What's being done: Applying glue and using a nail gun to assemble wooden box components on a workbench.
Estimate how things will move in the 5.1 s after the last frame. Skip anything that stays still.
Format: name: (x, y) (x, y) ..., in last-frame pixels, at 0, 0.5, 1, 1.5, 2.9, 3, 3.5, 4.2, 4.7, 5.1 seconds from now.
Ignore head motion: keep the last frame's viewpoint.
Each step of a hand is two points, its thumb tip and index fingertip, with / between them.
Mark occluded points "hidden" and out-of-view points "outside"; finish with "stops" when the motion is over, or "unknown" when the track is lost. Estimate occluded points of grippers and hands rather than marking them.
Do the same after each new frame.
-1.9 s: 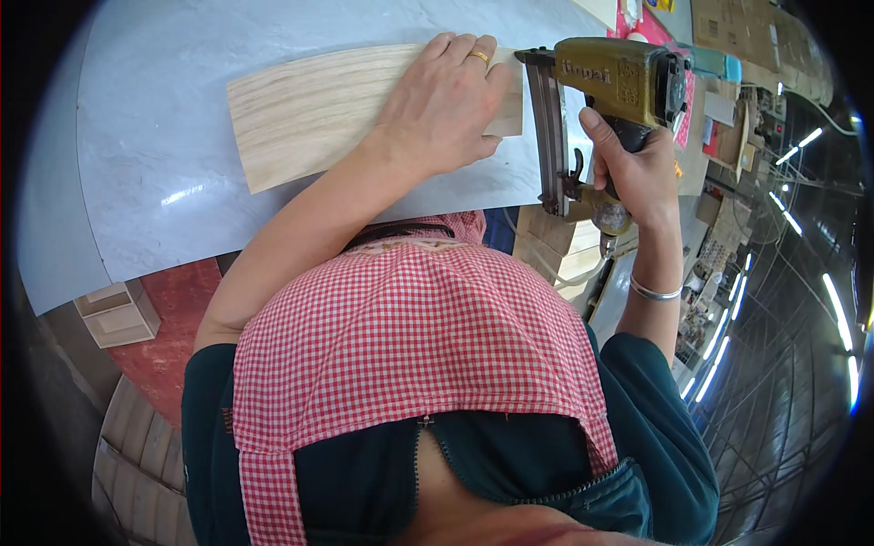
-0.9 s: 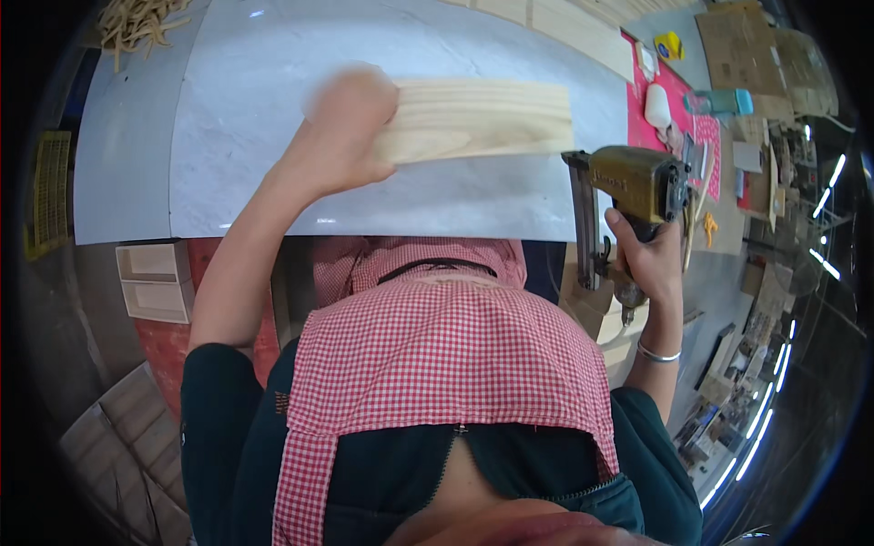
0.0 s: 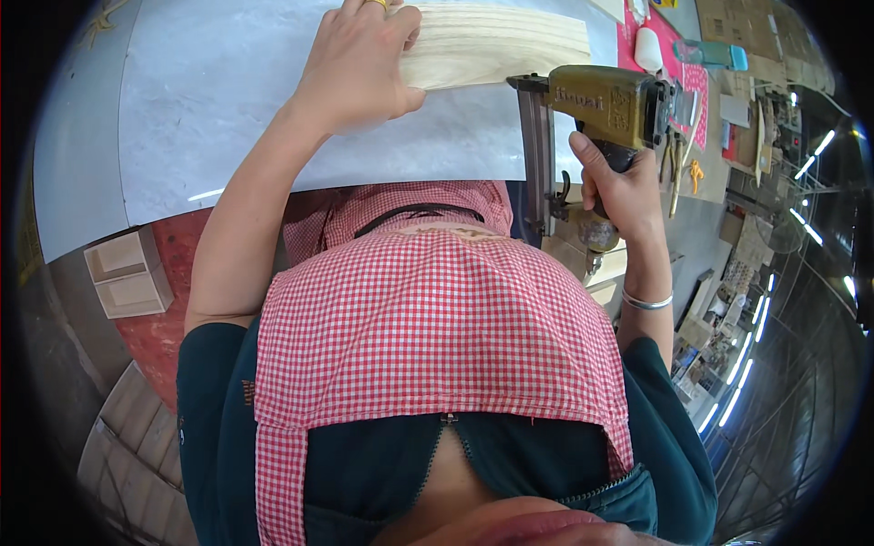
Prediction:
open wooden box: (489, 46) (472, 40) (463, 34) (432, 29) (418, 47) (415, 47) (456, 48) (475, 45) (465, 18) (265, 66)
yellow pneumatic nail gun: (601, 130) (559, 132) (524, 124) (520, 81) outside outside (597, 29) (598, 32) (644, 122) (627, 117)
left hand: (413, 76)/(405, 43) (396, 95)/(387, 43) (398, 96)/(390, 41) (353, 78)/(339, 40) (400, 90)/(359, 71) (399, 91)/(358, 72) (461, 78)/(450, 36) (475, 80)/(473, 41) (420, 69)/(404, 13) (220, 92)/(260, 78)
right hand: (572, 140)/(579, 157) (529, 158)/(544, 144) (488, 161)/(506, 139) (482, 119)/(506, 101) (473, 26)/(500, 26) (474, 24)/(501, 24) (582, 41)/(596, 57) (584, 45)/(597, 63) (634, 144)/(648, 131) (624, 141)/(645, 132)

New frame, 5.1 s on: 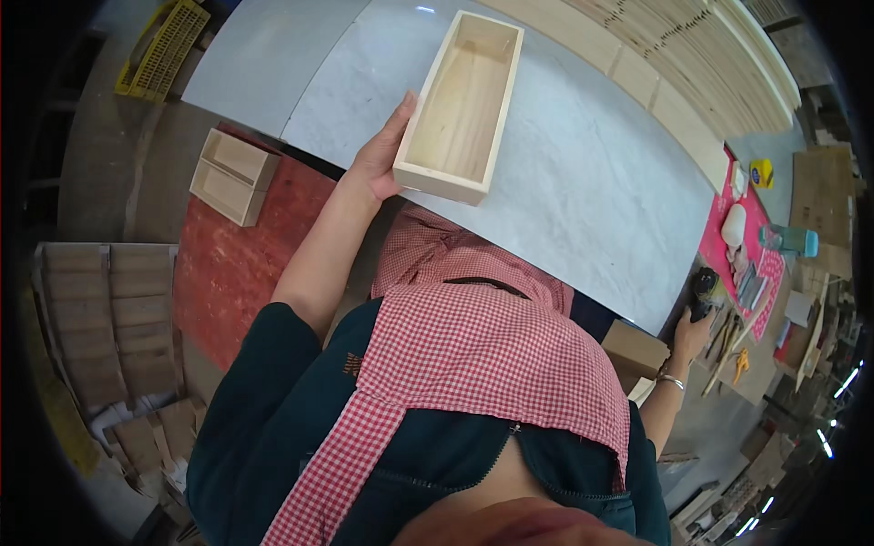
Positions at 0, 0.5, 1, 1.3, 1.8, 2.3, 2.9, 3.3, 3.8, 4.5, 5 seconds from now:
open wooden box: (460, 106) (428, 89) (280, 132) (198, 257) (212, 237) (213, 226) (238, 232) stops
yellow pneumatic nail gun: (701, 291) (701, 293) (700, 296) (710, 284) (716, 282) (727, 277) (684, 284) (699, 282) (727, 292) (729, 297) (719, 305)
left hand: (415, 103)/(441, 115) (370, 95)/(433, 88) (279, 145)/(303, 122) (223, 270)/(216, 256) (226, 253)/(224, 246) (218, 230)/(213, 231) (583, 234)/(589, 248) (568, 250)/(565, 260) (525, 296)/(543, 263) (541, 261)/(567, 255) (525, 132)/(537, 98)
right hand: (690, 312)/(712, 309) (689, 311)/(711, 310) (693, 310)/(714, 307) (705, 301)/(724, 300) (711, 247)/(728, 240) (712, 292)/(718, 295) (651, 267)/(648, 256) (649, 278)/(645, 269) (681, 277)/(679, 271) (667, 290)/(668, 282) (698, 330)/(723, 316)

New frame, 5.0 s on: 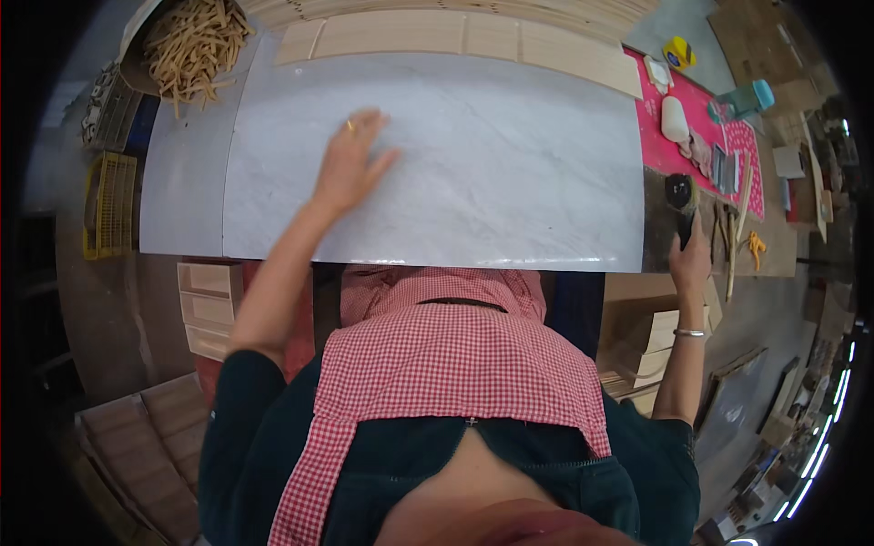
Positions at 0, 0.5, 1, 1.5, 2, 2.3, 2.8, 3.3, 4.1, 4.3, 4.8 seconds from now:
grooved wooden strip folding into a frame: (457, 34) (457, 58) (444, 106) (466, 92) (431, 157) (454, 158) (469, 159) (472, 157) (467, 158) (465, 155) (475, 157)
left hand: (395, 155)/(388, 119) (401, 78)/(393, 48) (304, 147)/(310, 104) (299, 161)/(299, 158) (354, 151)/(357, 134) (383, 149)/(382, 135) (384, 130)/(391, 138) (409, 197)/(388, 128) (403, 205)/(385, 130) (401, 206)/(383, 127) (391, 200)/(381, 129)
right hand: (678, 236)/(697, 208) (638, 159)/(651, 138) (612, 109)/(600, 88) (600, 166)/(597, 145) (483, 203)/(474, 185) (451, 200)/(460, 183) (436, 194)/(456, 186) (441, 192)/(458, 182) (393, 196)/(404, 195) (395, 202)/(401, 201) (393, 198)/(394, 200)

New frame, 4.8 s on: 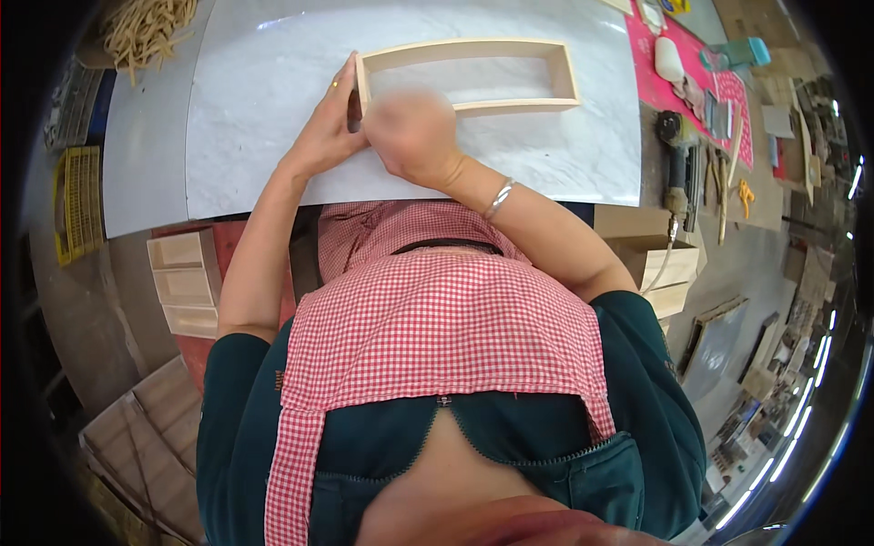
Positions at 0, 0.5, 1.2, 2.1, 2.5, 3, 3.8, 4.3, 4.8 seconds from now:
yellow pneumatic nail gun: (675, 147) (675, 147) (703, 165) (557, 179) (561, 179) (550, 174) (545, 173) (679, 151) (668, 148)
grooved wooden strip folding into a frame: (467, 79) (466, 80) (522, 39) (535, 56) (530, 50) (523, 24) (519, 27) (431, 89) (414, 80)
left hand: (372, 132)/(360, 57) (377, 130)/(362, 62) (454, 108)/(434, 59) (460, 122)/(437, 68) (458, 107)/(433, 50) (445, 87)/(437, 58) (446, 78)/(434, 61) (329, 145)/(316, 70) (286, 152)/(279, 127)
right hand: (376, 127)/(377, 129) (625, 124)/(647, 116) (674, 177)/(683, 177) (515, 233)/(528, 196) (516, 232)/(530, 196) (508, 229)/(522, 192) (522, 210)/(546, 169) (673, 179)/(690, 164) (668, 67)/(685, 73)

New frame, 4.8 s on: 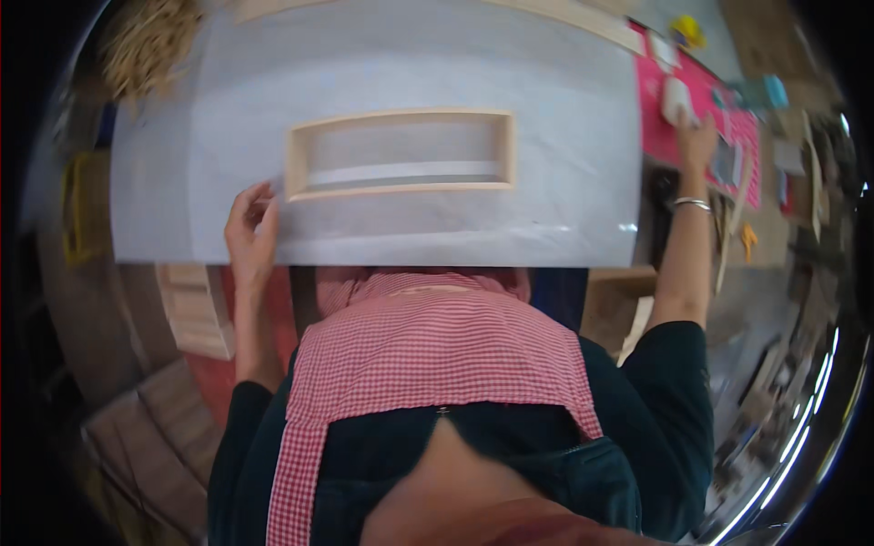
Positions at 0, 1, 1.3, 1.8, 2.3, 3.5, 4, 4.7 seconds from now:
white glue bottle with red nozzle: (676, 101) (420, 170) (346, 203) (335, 186) (334, 136) (567, 145) (588, 171) (429, 208)
left hand: (277, 210)/(271, 184) (420, 220)/(416, 192) (426, 224)/(414, 194) (427, 225)/(416, 195) (425, 225)/(415, 195) (414, 223)/(408, 196) (414, 222)/(408, 197) (422, 226)/(413, 201)
right hand: (677, 108)/(695, 114) (469, 150)/(493, 102) (382, 184)/(398, 128) (368, 171)/(381, 120) (356, 125)/(377, 77) (572, 133)/(612, 114) (591, 158)/(629, 142) (443, 202)/(473, 163)

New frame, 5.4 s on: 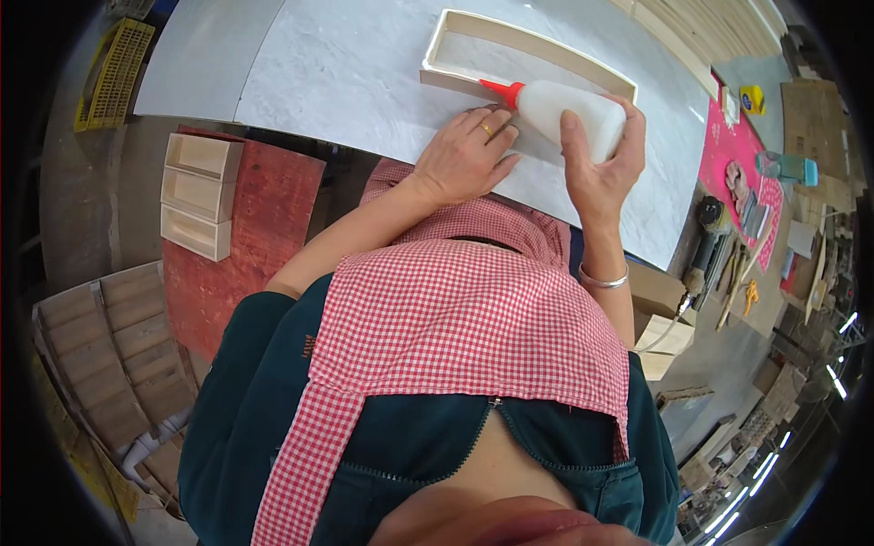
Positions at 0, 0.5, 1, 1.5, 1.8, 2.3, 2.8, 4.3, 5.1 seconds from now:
grooved wooden strip folding into a frame: (529, 71) (529, 71) (529, 71) (529, 71) (529, 71) (529, 71) (529, 71) (512, 92) (513, 104)
white glue bottle with red nozzle: (567, 117) (639, 168) (673, 199) (689, 191) (735, 160) (729, 150) stops
thin rectangular wooden panel: hidden hidden hidden hidden hidden hidden (659, 333) (520, 70) (527, 71)
left hand: (514, 155)/(514, 131) (508, 153)/(512, 129) (502, 154)/(507, 128) (497, 153)/(502, 128) (493, 162)/(503, 136) (473, 161)/(483, 132) (470, 141)/(486, 117) (429, 83)/(421, 61) (423, 79)/(411, 67)
right hand: (562, 119)/(601, 99) (640, 165)/(670, 160) (674, 196)/(699, 195) (698, 189)/(714, 192) (732, 160)/(744, 177) (741, 210)/(740, 213) (653, 331)/(639, 350) (598, 123)/(584, 55) (601, 109)/(608, 64)

